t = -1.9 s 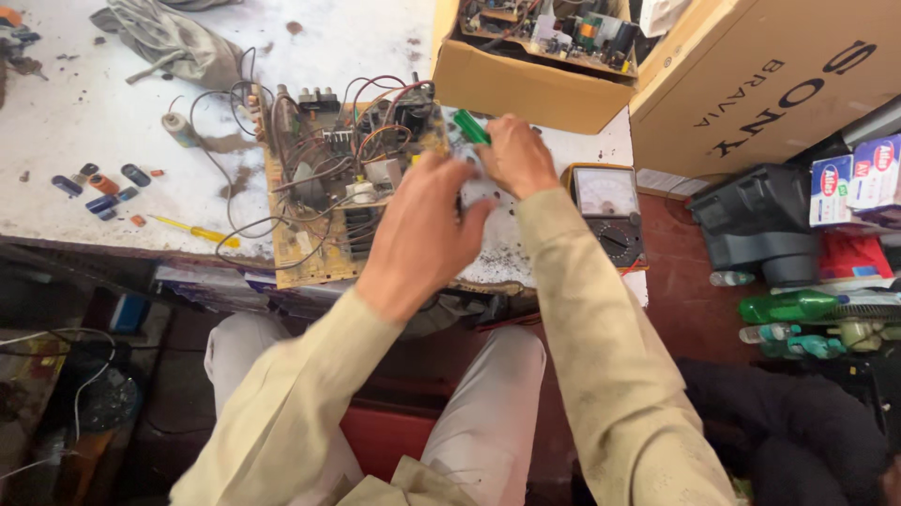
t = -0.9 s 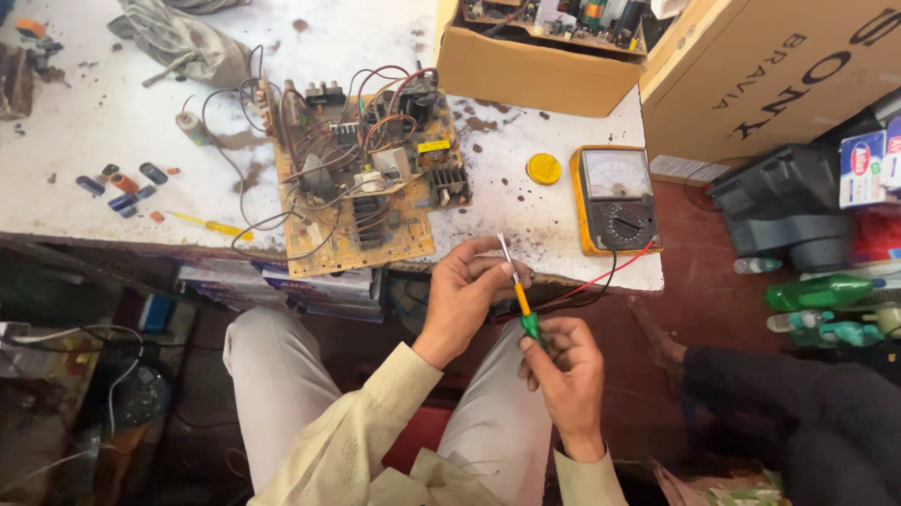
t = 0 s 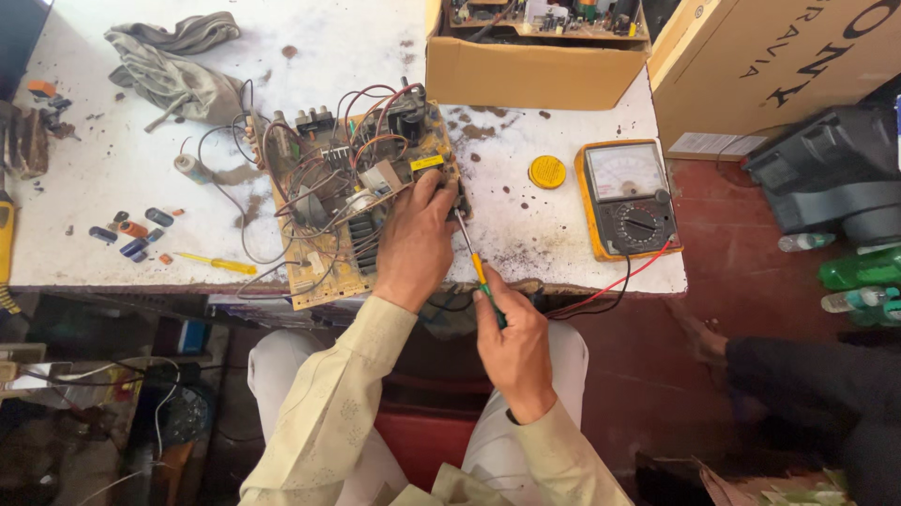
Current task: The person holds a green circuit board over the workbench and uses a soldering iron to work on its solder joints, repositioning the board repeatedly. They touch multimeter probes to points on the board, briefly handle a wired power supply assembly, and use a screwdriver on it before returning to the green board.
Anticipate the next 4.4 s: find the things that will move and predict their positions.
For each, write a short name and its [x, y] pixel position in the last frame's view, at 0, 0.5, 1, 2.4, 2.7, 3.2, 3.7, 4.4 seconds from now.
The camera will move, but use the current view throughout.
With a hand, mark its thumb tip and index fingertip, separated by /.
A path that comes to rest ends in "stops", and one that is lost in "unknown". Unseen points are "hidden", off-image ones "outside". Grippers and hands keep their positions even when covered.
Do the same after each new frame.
left hand: [455, 228]/[453, 189] [439, 222]/[452, 210] [427, 229]/[444, 212] [479, 242]/[467, 248] [474, 237]/[476, 241] [474, 233]/[482, 228] [480, 225]/[483, 225] [475, 226]/[481, 216]
right hand: [480, 295]/[486, 266] [495, 280]/[489, 277] [469, 299]/[476, 281] [502, 302]/[490, 288] [483, 310]/[489, 299] [503, 299]/[482, 307] [517, 291]/[501, 285] [498, 299]/[493, 282]

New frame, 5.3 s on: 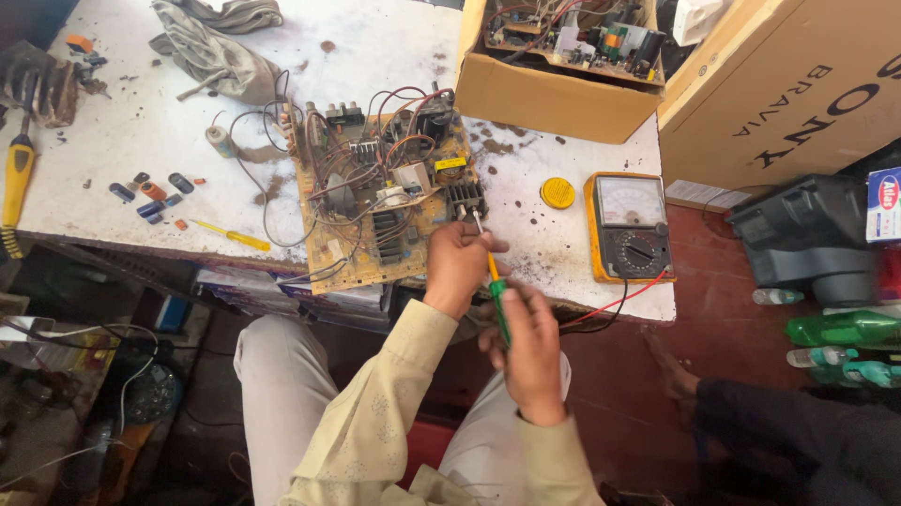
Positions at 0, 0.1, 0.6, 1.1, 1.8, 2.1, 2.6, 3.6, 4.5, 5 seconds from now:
green-handled screwdriver: [496, 281] [496, 282] [497, 282] [504, 280] [522, 276] [524, 274] [590, 232] [533, 136] [528, 147] [528, 147]
yellow soldering iron: [20, 162] [20, 162] [20, 162] [20, 162] [20, 162] [20, 162] [20, 162] outside [175, 324] [666, 353]
left hand: [492, 227]/[494, 228] [487, 228]/[495, 223] [487, 230]/[495, 221] [485, 213]/[477, 207] [483, 196]/[485, 196] [485, 192]/[490, 196] [497, 217]/[500, 226] [48, 144]/[51, 140] [190, 353]/[155, 343] [479, 250]/[483, 222]
right hand: [510, 298]/[500, 288] [517, 295]/[489, 297] [515, 294]/[493, 295] [507, 286]/[513, 274] [519, 290]/[527, 275] [519, 293]/[525, 274] [584, 253]/[598, 238] [523, 135]/[530, 122] [291, 357]/[267, 326] [676, 392]/[662, 372]

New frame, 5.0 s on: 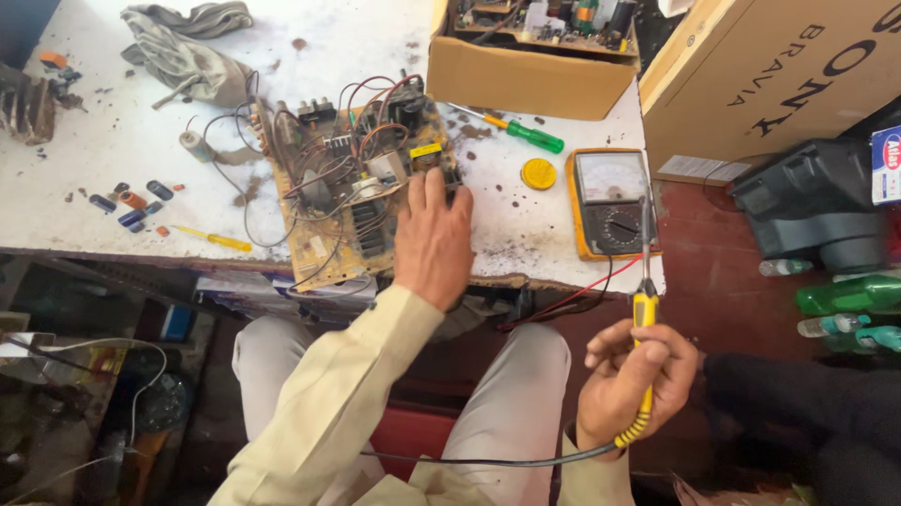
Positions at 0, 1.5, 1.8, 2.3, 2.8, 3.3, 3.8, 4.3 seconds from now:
green and tan circuit board: [359, 186] [377, 85] [391, 115] [397, 172] [385, 176] [362, 176] [365, 173] [371, 176]
yellow soldering iron: [645, 312] [609, 293] [603, 306] [534, 316] [539, 445] [581, 218] [522, 140] [527, 150]
left hand: [457, 226]/[459, 198] [331, 25]/[319, 39] [259, 123]/[274, 109] [282, 244]/[307, 230] [268, 245]/[296, 227] [264, 239]/[281, 224] stops
right hand: [655, 349]/[643, 332] [626, 331]/[617, 315] [622, 343]/[609, 329] [586, 347]/[558, 296] [617, 430]/[589, 440] [590, 220]/[588, 208] [494, 162]/[509, 145] [507, 173]/[517, 155]

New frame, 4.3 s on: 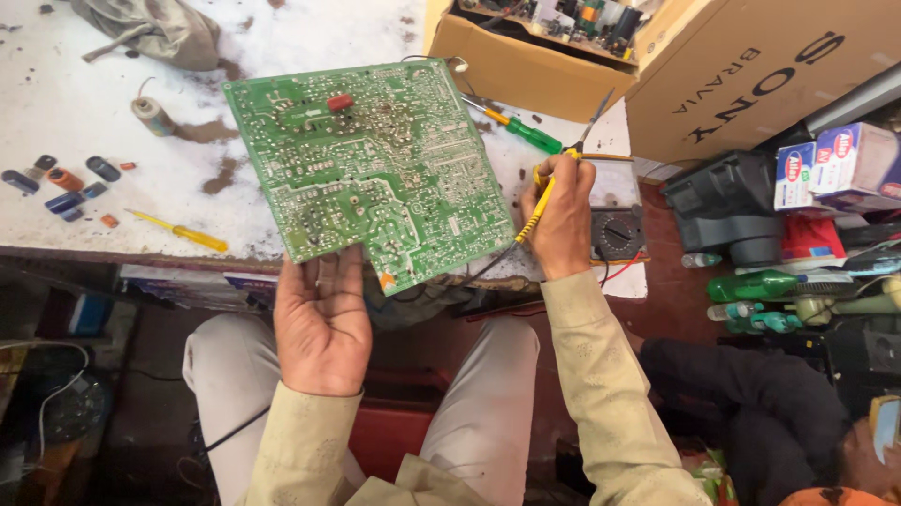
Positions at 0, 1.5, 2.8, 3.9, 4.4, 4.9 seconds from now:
green and tan circuit board: [373, 171] [378, 178] [393, 177] [377, 165] stops
yellow soldering iron: [563, 166] [621, 258] [577, 302] [462, 260] [464, 261] [464, 250]
small round yellow flux tin: [539, 177] [547, 199] stops
left hand: [291, 252]/[307, 230] [278, 257]/[299, 242] [296, 247]/[317, 232] [282, 252]/[314, 233] [316, 271]/[321, 259] [319, 252]/[314, 241]
right hand: [533, 184]/[548, 168] [619, 251]/[610, 245] [596, 304]/[575, 283] [481, 245]/[457, 246] [482, 247]/[458, 249] [480, 233]/[454, 237]

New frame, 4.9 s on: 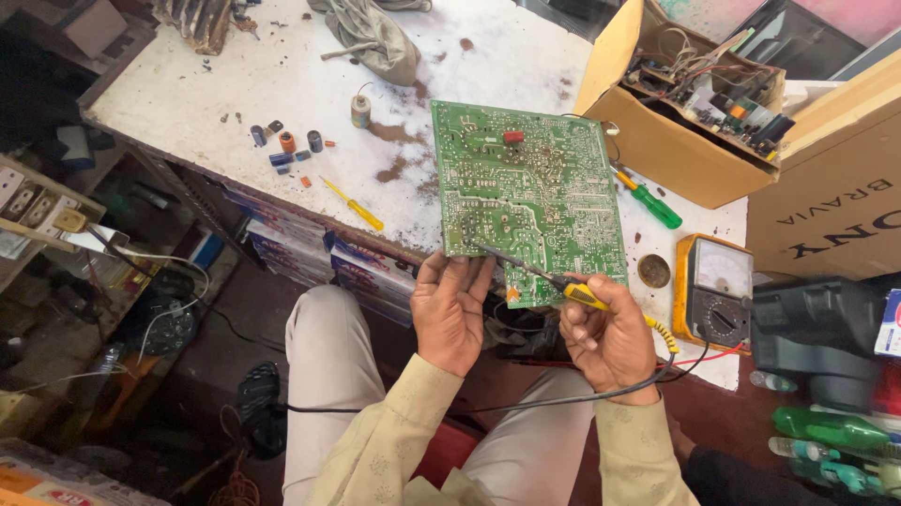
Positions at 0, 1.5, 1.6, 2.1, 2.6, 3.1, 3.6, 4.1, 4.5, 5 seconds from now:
yellow soldering iron: [580, 294] [581, 278] [582, 281] [578, 284] [576, 283] [578, 284] [576, 287] [573, 295] [561, 304] [559, 288]
left hand: [458, 259]/[453, 248] [454, 239]/[447, 231] [454, 239]/[445, 231] [449, 238]/[443, 235] [453, 236]/[446, 230] [450, 233]/[445, 227] [445, 235]/[438, 228] [452, 236]/[445, 230] [449, 238]/[445, 231] [441, 235]/[434, 231]
right hand: [600, 282]/[573, 280] [599, 265]/[573, 269] [600, 267]/[573, 269] [595, 272]/[572, 271] [593, 272]/[571, 271] [598, 279]/[575, 271] [598, 278]/[574, 272] [590, 293]/[572, 280] [574, 303]/[560, 286] [571, 286]/[554, 273]

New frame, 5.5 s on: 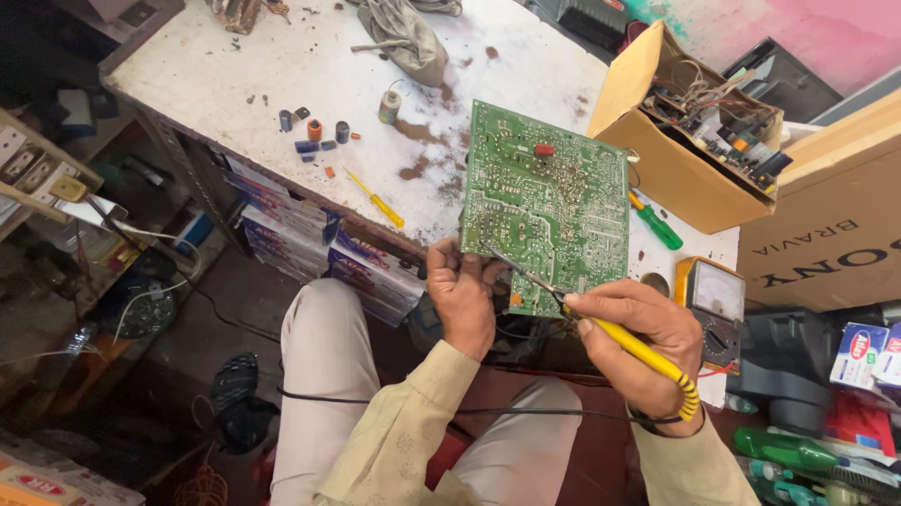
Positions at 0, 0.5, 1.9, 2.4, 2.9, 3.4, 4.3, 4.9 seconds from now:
yellow soldering iron: [587, 315] [583, 312] [571, 312] [579, 302] [594, 297] [588, 308] [576, 309] [585, 307]
right hand: [592, 324]/[579, 300] [588, 323]/[567, 298] [563, 317]/[548, 289] [588, 303]/[577, 280] [615, 293]/[591, 284] [610, 302]/[588, 294] [595, 299]/[574, 302] [601, 296]/[579, 292]

